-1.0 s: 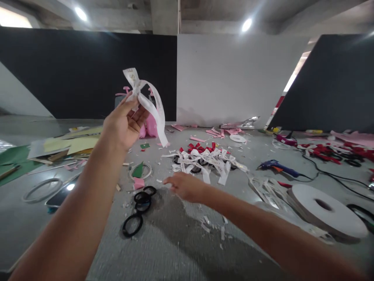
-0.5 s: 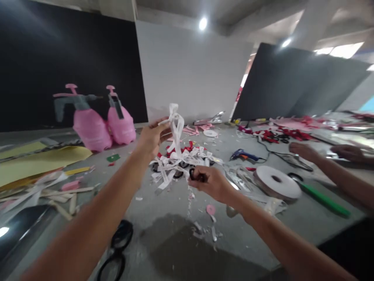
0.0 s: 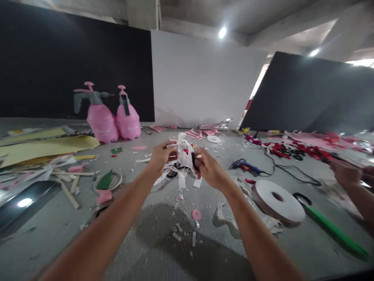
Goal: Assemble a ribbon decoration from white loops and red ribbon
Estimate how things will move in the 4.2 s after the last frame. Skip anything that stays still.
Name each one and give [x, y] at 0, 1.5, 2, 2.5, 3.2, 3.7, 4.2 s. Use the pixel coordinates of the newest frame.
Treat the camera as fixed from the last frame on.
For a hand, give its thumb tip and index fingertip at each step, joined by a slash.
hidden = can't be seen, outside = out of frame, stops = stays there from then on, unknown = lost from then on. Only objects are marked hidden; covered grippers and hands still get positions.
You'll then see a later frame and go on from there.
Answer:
white ribbon strip: [185, 152] [190, 170] [190, 170] [189, 174] [182, 175] stops
left hand: [178, 148]/[176, 144] [187, 178]/[183, 168] [189, 179]/[185, 168] [191, 181]/[183, 167] [183, 173]/[176, 165] [181, 171]/[176, 165] [179, 171]/[176, 164]
right hand: [195, 161]/[192, 161] [192, 174]/[196, 167] [192, 177]/[194, 159] [191, 179]/[192, 163] [184, 180]/[183, 171] [189, 173]/[188, 174] [190, 174]/[192, 173]

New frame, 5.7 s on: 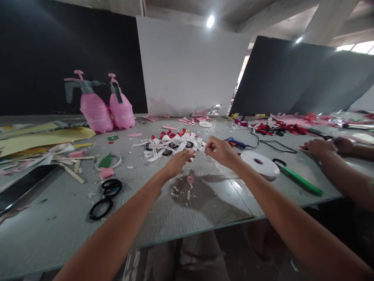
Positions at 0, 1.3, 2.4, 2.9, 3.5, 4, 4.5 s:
white ribbon strip: [200, 150] [188, 162] [183, 158] [188, 167] [189, 164] [185, 153] [184, 152]
left hand: [193, 151]/[196, 156] [188, 157]/[188, 156] [183, 148]/[179, 153] [189, 151]/[183, 157] [188, 151]/[186, 156] [184, 146]/[179, 152] [180, 141]/[175, 146]
right hand: [206, 150]/[205, 150] [194, 142]/[197, 150] [194, 142]/[196, 145] [186, 148]/[189, 155] [189, 144]/[192, 155] [181, 152]/[185, 155] [185, 146]/[188, 149]

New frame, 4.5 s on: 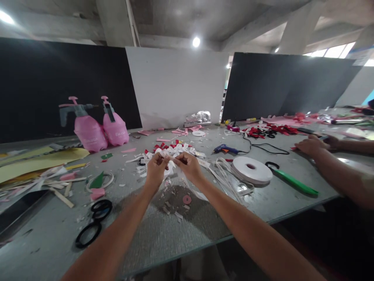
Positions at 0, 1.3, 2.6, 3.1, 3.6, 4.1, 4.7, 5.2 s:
white ribbon strip: [174, 165] [177, 166] [173, 164] [173, 167] [173, 166] [171, 170] [170, 168] [166, 169]
left hand: [168, 155]/[165, 160] [174, 167]/[177, 166] [174, 164]/[173, 162] [172, 167]/[174, 167] [172, 166]/[172, 166] [169, 168]/[173, 167] [170, 163]/[171, 166] [155, 153]/[157, 162]
right hand: [174, 159]/[178, 162] [179, 166]/[175, 165] [175, 163]/[174, 165] [176, 170]/[177, 173] [174, 167]/[173, 171] [171, 168]/[172, 173] [173, 166]/[171, 168] [173, 166]/[171, 168]

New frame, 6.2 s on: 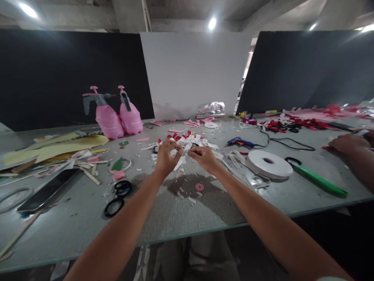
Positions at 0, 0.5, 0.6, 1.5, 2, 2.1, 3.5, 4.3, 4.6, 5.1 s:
left hand: [183, 149]/[182, 149] [185, 156]/[186, 156] [185, 155]/[186, 155] [183, 147]/[181, 153] [187, 153]/[186, 152] [187, 155]/[187, 153] [185, 155]/[187, 154] [184, 155]/[185, 154] [185, 153]/[186, 153] [183, 149]/[184, 149]

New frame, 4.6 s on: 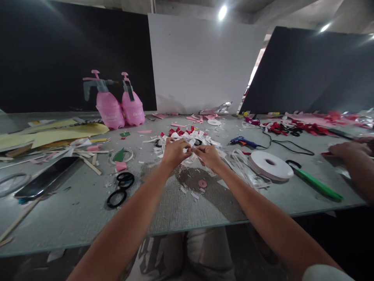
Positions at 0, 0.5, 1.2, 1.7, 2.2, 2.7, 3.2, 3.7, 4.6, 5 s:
white ribbon strip: [191, 155] [193, 151] [192, 152] [193, 151] [189, 151] [195, 150] [198, 151] [190, 151] [193, 152] [191, 148]
left hand: [189, 149]/[190, 149] [187, 145]/[188, 145] [191, 146]/[191, 148] [187, 140]/[189, 147] [191, 140]/[187, 145] [195, 145]/[189, 151] [198, 154]/[195, 155] [194, 147]/[191, 151] [193, 149]/[194, 150] [191, 146]/[192, 147]
right hand: [192, 148]/[192, 154] [193, 147]/[193, 152] [194, 147]/[193, 152] [193, 148]/[193, 154] [198, 147]/[199, 153] [200, 144]/[206, 152] [200, 144]/[205, 152] [196, 148]/[193, 147] [196, 151]/[192, 149] [203, 146]/[200, 146]

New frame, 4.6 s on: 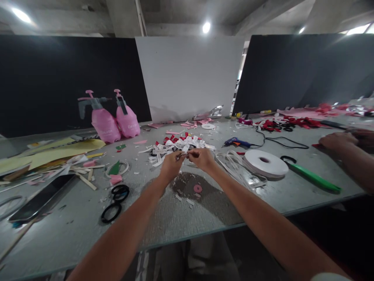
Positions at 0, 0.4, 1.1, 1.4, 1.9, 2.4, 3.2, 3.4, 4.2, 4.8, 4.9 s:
white ribbon strip: [186, 158] [184, 155] [186, 159] [187, 158] [189, 157] [184, 158] [182, 159] [183, 160] [184, 157] [180, 159] [178, 161]
left hand: [186, 156]/[187, 157] [183, 153]/[185, 153] [185, 156]/[188, 156] [185, 159]/[188, 160] [187, 158]/[189, 157] [183, 156]/[181, 163] [183, 155]/[182, 154] [183, 156]/[182, 155] [182, 159]/[184, 160] [176, 156]/[176, 157] [170, 152]/[171, 153]
right hand: [189, 157]/[185, 156] [195, 151]/[193, 152] [188, 155]/[186, 155] [189, 159]/[189, 161] [193, 153]/[188, 155] [187, 158]/[189, 162] [184, 158]/[183, 158] [185, 159]/[183, 159] [185, 161]/[185, 164] [186, 161]/[184, 161] [187, 159]/[184, 159]

